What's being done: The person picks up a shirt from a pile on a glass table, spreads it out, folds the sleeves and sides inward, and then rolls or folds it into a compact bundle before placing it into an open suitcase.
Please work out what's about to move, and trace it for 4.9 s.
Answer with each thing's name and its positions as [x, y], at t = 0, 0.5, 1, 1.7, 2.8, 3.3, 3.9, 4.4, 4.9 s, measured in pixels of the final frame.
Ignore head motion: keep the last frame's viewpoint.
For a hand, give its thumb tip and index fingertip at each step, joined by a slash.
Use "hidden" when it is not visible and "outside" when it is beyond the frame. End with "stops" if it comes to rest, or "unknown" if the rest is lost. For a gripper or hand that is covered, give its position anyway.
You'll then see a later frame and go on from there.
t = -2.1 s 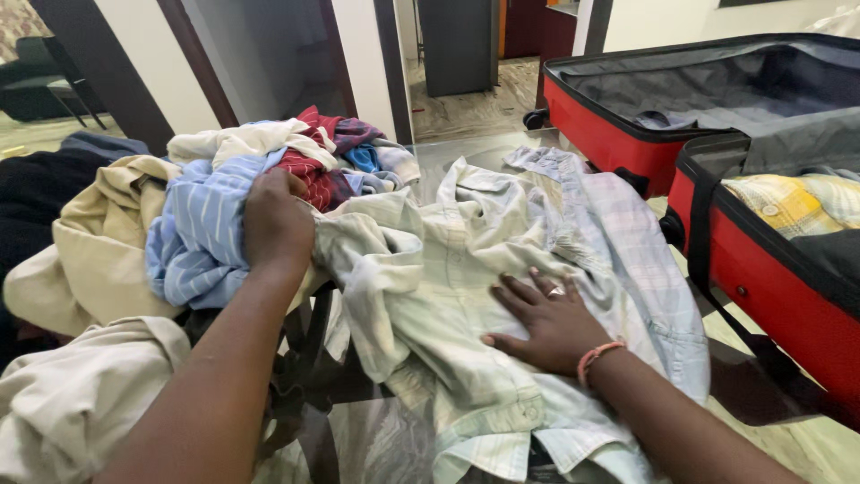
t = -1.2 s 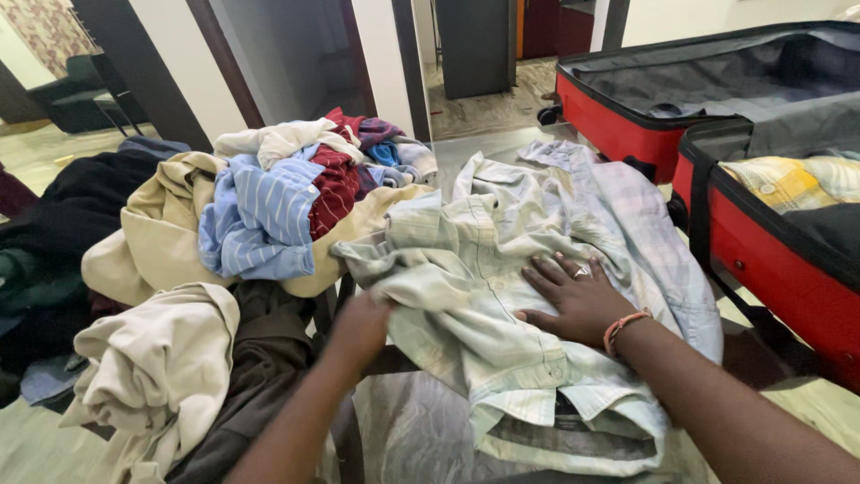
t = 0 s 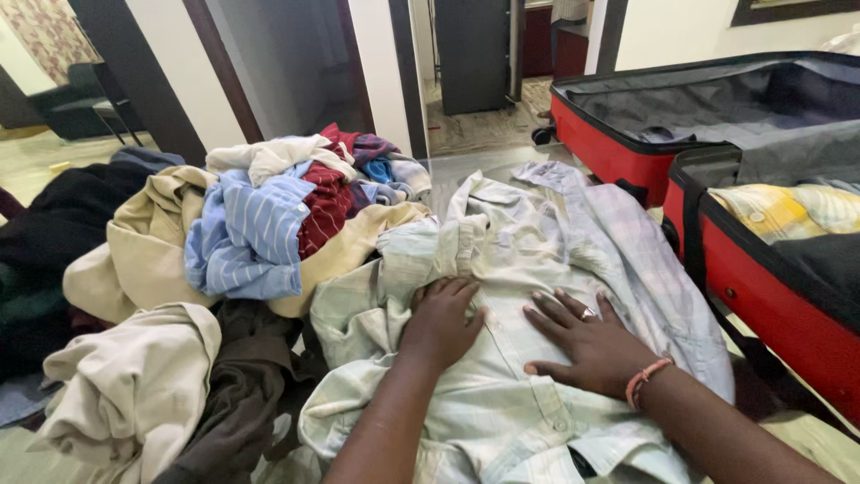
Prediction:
pale green plaid shirt: [511, 329] [510, 308] [519, 315] [500, 297] [489, 269] [498, 276] [491, 277] [492, 285] [502, 277]
left hand: [478, 312]/[472, 287] [462, 296]/[446, 308] [486, 281]/[471, 297] [413, 237]/[401, 231] [351, 124]/[346, 117] [443, 176]/[387, 139] [422, 205]/[405, 187] [414, 216]/[391, 194] [427, 207]/[409, 185]
right hand: [529, 371]/[528, 308] [529, 392]/[534, 324] [506, 265]/[510, 264] [498, 272]/[500, 271] [497, 265]/[503, 258] [502, 282]/[519, 275] [520, 257]/[540, 272] [500, 255]/[488, 232] [542, 172]/[583, 150]

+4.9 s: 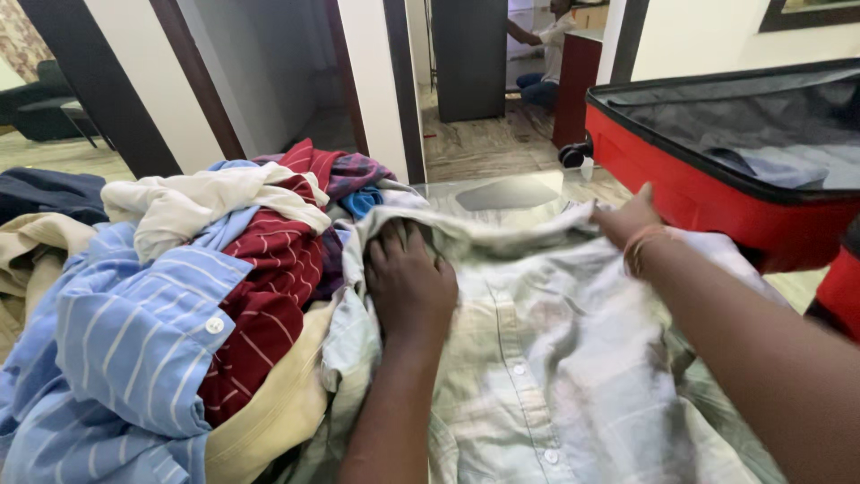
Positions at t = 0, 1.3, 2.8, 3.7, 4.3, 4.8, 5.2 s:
pale green plaid shirt: [544, 363] [526, 344] [577, 373] [541, 382] [568, 410] [586, 464] [590, 467]
left hand: [438, 263]/[411, 229] [439, 285]/[436, 249] [596, 338]/[570, 296] [568, 335]/[560, 299] [567, 343]/[561, 331] [589, 375]/[574, 372] [620, 387]/[591, 344]
right hand: [593, 208]/[649, 179] [480, 262]/[473, 260] [725, 226]/[732, 215] [580, 315]/[595, 293] [733, 457]/[727, 397] outside outside

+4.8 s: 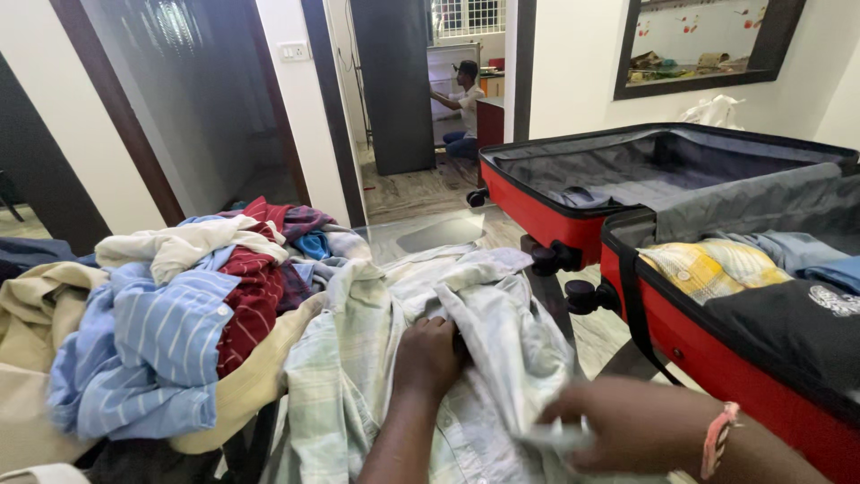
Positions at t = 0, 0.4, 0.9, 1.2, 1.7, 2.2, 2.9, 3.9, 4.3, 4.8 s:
pale green plaid shirt: [450, 383] [452, 384] [434, 362] [428, 359] [422, 355] [440, 357] [441, 373] [438, 371] [448, 369] [452, 371]
left hand: [460, 338]/[453, 338] [470, 336]/[455, 315] [468, 353]/[456, 337] [467, 354]/[455, 336] [461, 348]/[449, 331] [451, 332]/[412, 318] [451, 333]/[430, 309] [459, 323]/[431, 293] [471, 323]/[453, 288] [472, 318]/[450, 290]
right hand: [571, 457]/[542, 424] [507, 377]/[513, 382] [469, 271]/[475, 284] [469, 247]/[463, 260] [409, 254]/[426, 261] [427, 301]/[433, 278] [431, 302]/[456, 271] [441, 298]/[465, 270] [460, 295]/[490, 267] [459, 291]/[489, 261]

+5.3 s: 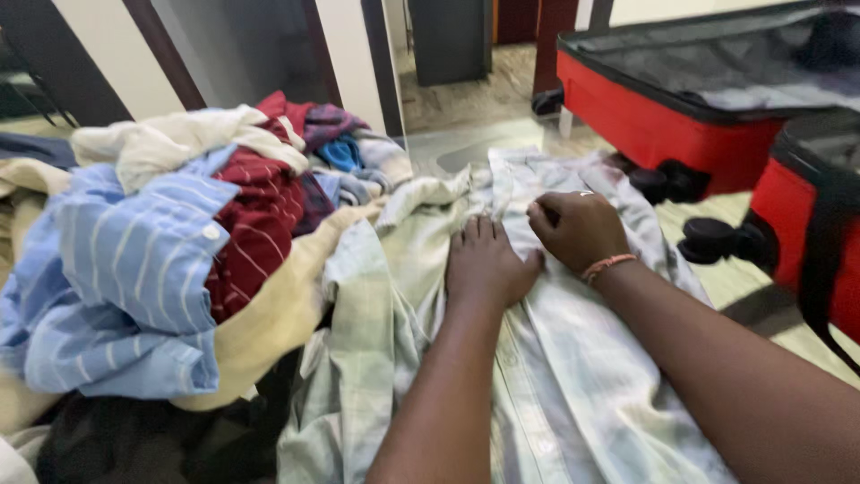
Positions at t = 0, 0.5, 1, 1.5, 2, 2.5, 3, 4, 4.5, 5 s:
pale green plaid shirt: [497, 329] [509, 350] [522, 386] [506, 410] [522, 415] [525, 425] [521, 431] [527, 434] [516, 443] [548, 439]
left hand: [537, 257]/[492, 223] [520, 260]/[510, 268] [528, 292]/[519, 281] [396, 335]/[388, 316] [346, 366]/[312, 341] [409, 443]/[354, 390] [311, 407]/[301, 407] [426, 442]/[421, 419] outside outside
right hand: [531, 216]/[539, 221] [532, 317]/[537, 267] [536, 344]/[539, 284] [520, 354]/[530, 286] [520, 353]/[532, 289] [520, 352]/[530, 289] [518, 354]/[529, 292] [524, 335]/[533, 292] [406, 295]/[409, 299] [634, 128]/[608, 126]

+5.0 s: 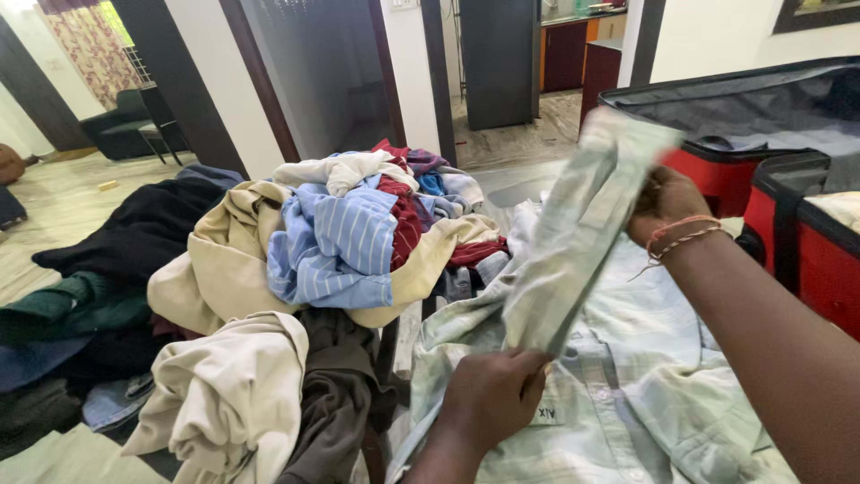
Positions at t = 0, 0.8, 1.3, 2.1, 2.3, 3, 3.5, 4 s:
pale green plaid shirt: [591, 356] [580, 346] [558, 324] [592, 329] [568, 326] [553, 320] [563, 318] [556, 323]
left hand: [543, 374]/[545, 365] [553, 382]/[540, 385] [556, 389]/[536, 397] [528, 363]/[508, 362] [465, 427]/[445, 412] [457, 431]/[442, 423] [482, 369]/[462, 349] [413, 379]/[388, 394]
right hand: [653, 157]/[635, 156] [546, 292]/[532, 263] [483, 190]/[489, 142] [582, 223]/[600, 249] [588, 172]/[584, 183] [516, 172]/[506, 170] [537, 233]/[547, 233] [556, 217]/[564, 218]

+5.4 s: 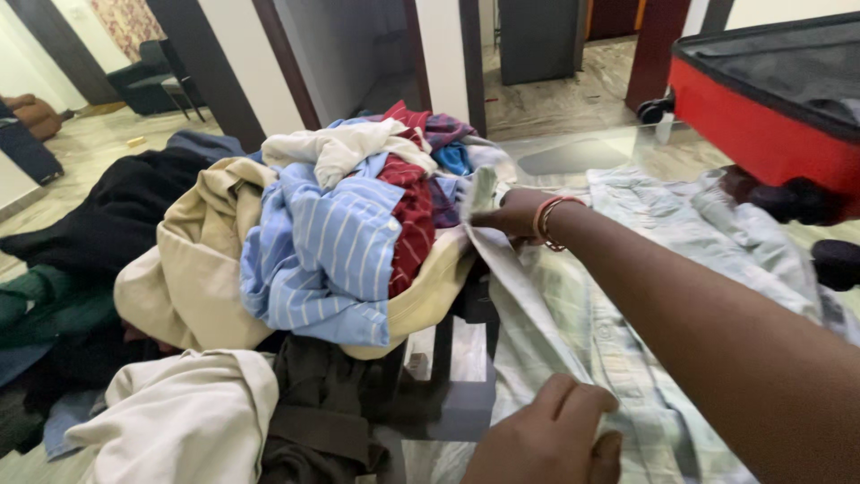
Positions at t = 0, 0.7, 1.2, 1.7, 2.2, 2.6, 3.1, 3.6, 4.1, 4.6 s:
pale green plaid shirt: [638, 343] [713, 333] [738, 364] [723, 381] [694, 370] [688, 355] [708, 378] [721, 382] [677, 326] [688, 320]
left hand: [615, 442]/[602, 406] outside outside/[761, 456] outside/[752, 470] outside/[713, 465] outside/[728, 435] outside/[735, 415] [790, 476]/[719, 371] [736, 416]/[696, 373] [692, 397]/[683, 377]
right hand: [472, 222]/[514, 238] [678, 137]/[683, 136] [734, 219]/[757, 189] [661, 284]/[685, 239] [649, 254]/[664, 219] [641, 230]/[656, 205] [650, 300]/[671, 265] [685, 344]/[702, 293] [645, 258]/[660, 229] [676, 258]/[675, 233]

